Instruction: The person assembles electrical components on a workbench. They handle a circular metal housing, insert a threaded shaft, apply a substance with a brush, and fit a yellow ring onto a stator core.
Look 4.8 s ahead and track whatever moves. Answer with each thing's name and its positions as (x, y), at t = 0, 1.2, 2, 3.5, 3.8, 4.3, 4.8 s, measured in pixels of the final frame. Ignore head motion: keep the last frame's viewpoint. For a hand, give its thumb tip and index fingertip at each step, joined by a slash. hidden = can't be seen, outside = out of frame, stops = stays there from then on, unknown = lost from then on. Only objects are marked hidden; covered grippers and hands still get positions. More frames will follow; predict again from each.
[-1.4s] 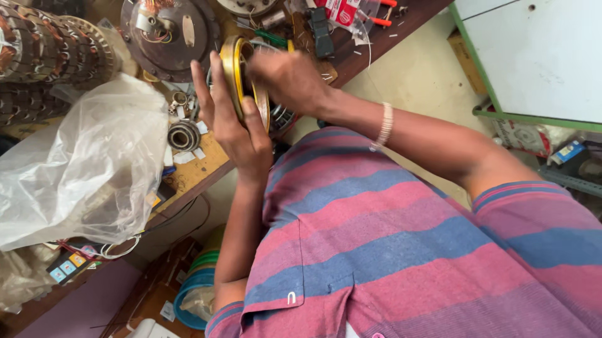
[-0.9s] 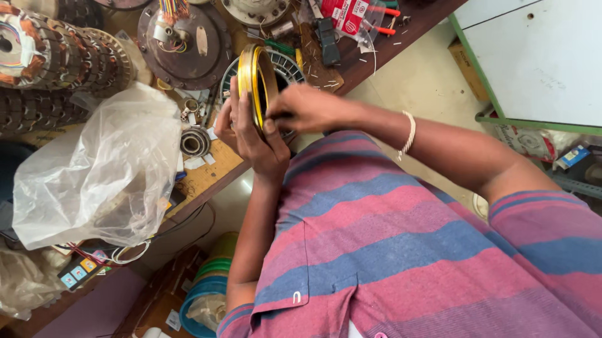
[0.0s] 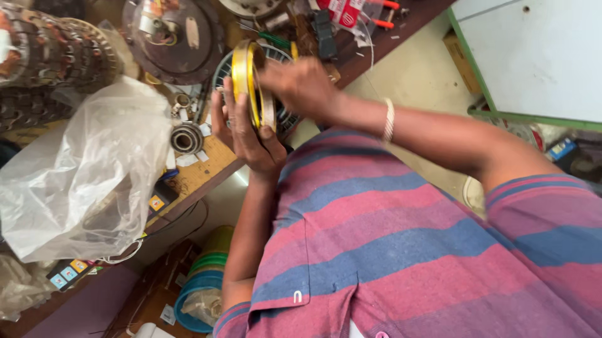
left hand: (261, 121)/(236, 92) (259, 92)/(218, 61) (260, 110)/(237, 103) (256, 118)/(230, 97) (264, 90)/(225, 53) (260, 90)/(233, 56) (262, 102)/(234, 84)
right hand: (271, 94)/(267, 91) (271, 91)/(262, 82) (273, 106)/(270, 99) (269, 96)/(265, 86) (278, 109)/(270, 103) (276, 79)/(275, 73) (277, 97)/(267, 88)

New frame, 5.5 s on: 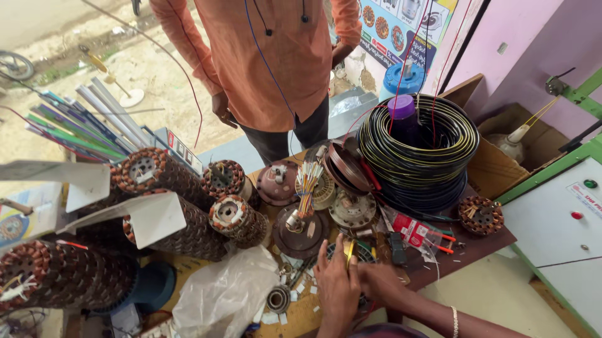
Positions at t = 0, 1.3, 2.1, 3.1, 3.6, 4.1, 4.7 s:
left hand: (353, 257)/(338, 234) (355, 257)/(343, 235) (355, 256)/(345, 235) (347, 286)/(335, 270) (351, 254)/(328, 230) (346, 276)/(326, 254) (358, 273)/(346, 259)
right hand: (358, 274)/(354, 266) (358, 287)/(351, 277) (361, 290)/(357, 274) (355, 275)/(345, 267) (358, 272)/(351, 265) (351, 273)/(349, 265) (358, 282)/(352, 277)

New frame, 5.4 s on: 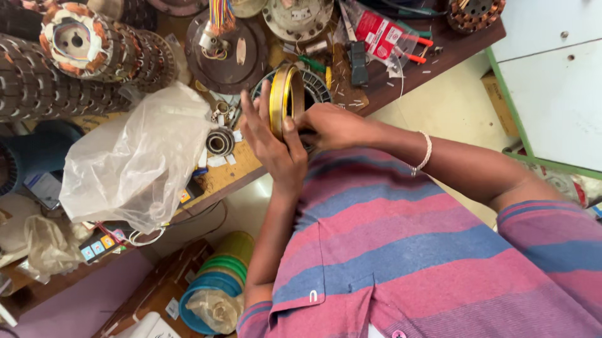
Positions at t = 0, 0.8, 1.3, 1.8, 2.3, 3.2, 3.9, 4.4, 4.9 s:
left hand: (285, 118)/(246, 96) (294, 93)/(250, 57) (293, 109)/(246, 80) (290, 111)/(246, 88) (291, 117)/(262, 90) (290, 89)/(268, 59) (289, 106)/(272, 75) (301, 96)/(262, 65) (287, 85)/(254, 48)
right hand: (304, 125)/(297, 120) (303, 127)/(299, 118) (306, 133)/(303, 123) (298, 118)/(291, 108) (296, 133)/(297, 123) (299, 115)/(292, 105) (303, 104)/(294, 94) (312, 99)/(312, 92) (323, 130)/(319, 126)

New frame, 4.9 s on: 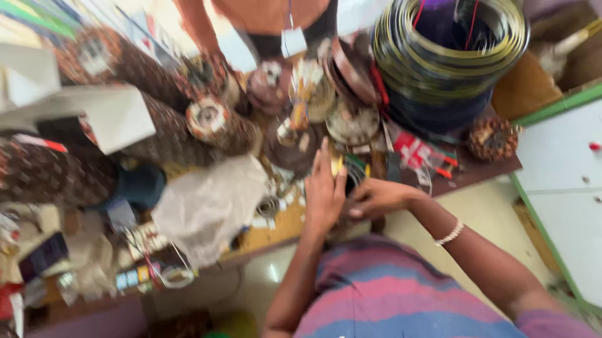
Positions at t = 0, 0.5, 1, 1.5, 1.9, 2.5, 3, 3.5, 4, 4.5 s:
left hand: (341, 165)/(322, 137) (329, 168)/(309, 143) (340, 166)/(332, 146) (338, 167)/(330, 146) (340, 168)/(331, 145) (339, 170)/(325, 145) (338, 168)/(328, 146) (339, 170)/(331, 147) (340, 170)/(331, 147) (341, 185)/(328, 161)
right hand: (360, 207)/(356, 204) (462, 187)/(444, 184) (349, 176)/(345, 166) (344, 192)/(338, 182) (344, 196)/(339, 189) (342, 194)/(334, 184) (336, 202)/(328, 193) (342, 189)/(338, 181) (346, 200)/(339, 191) (341, 209)/(339, 202)

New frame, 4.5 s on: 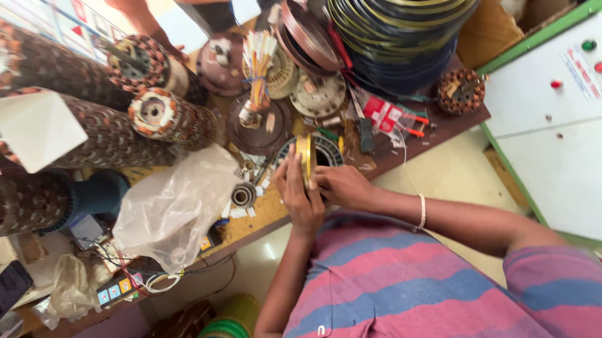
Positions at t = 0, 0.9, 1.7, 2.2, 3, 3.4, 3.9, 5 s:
gold metal ring: (306, 162) (308, 154) (351, 142) (368, 130) (373, 137) stops
copper-wound stator with shaft: (461, 92) (461, 92) (461, 92) (461, 92) (461, 92) (467, 90) (522, 105) (443, 161)
brown sandpaper piece: hidden hidden (428, 173) (459, 193) (472, 183) (492, 223) (508, 245) (476, 96)
left hand: (313, 173)/(296, 149) (311, 154)/(279, 128) (351, 141)/(348, 108) (378, 117)/(380, 94) (423, 96)/(422, 82) (473, 85)/(477, 74) (531, 94)/(528, 93) (410, 141)/(417, 139)
right hand: (320, 194)/(316, 186) (320, 180)/(315, 173) (445, 166)/(430, 169) (470, 180)/(457, 188) (485, 173)/(466, 177) (508, 219)/(490, 215) (510, 246)/(503, 239) (488, 93)/(464, 103)

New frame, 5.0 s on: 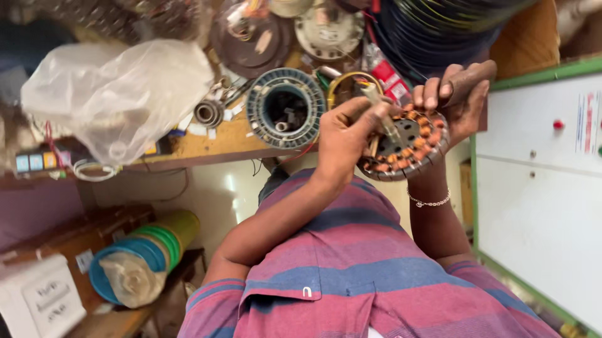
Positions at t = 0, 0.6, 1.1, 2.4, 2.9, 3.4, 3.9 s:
copper-wound stator with shaft: (404, 141) (306, 111) (280, 109) (285, 103) (285, 109) (282, 107) (273, 109)
brown sandpaper piece: (468, 82) (295, 47) (260, 48) (411, 73) (347, 89) (352, 87) (368, 70)
left hand: (379, 105)/(388, 106) (258, 114)/(266, 109) (256, 131)/(258, 117) (298, 130)/(277, 62) (300, 147)/(281, 75) (293, 148)/(271, 77) (241, 123)/(219, 101)
right hand: (481, 84)/(453, 85) (289, 40)/(289, 46) (252, 49)/(255, 56) (412, 76)/(415, 65) (345, 91)/(344, 75) (350, 79)/(353, 74) (371, 67)/(374, 64)

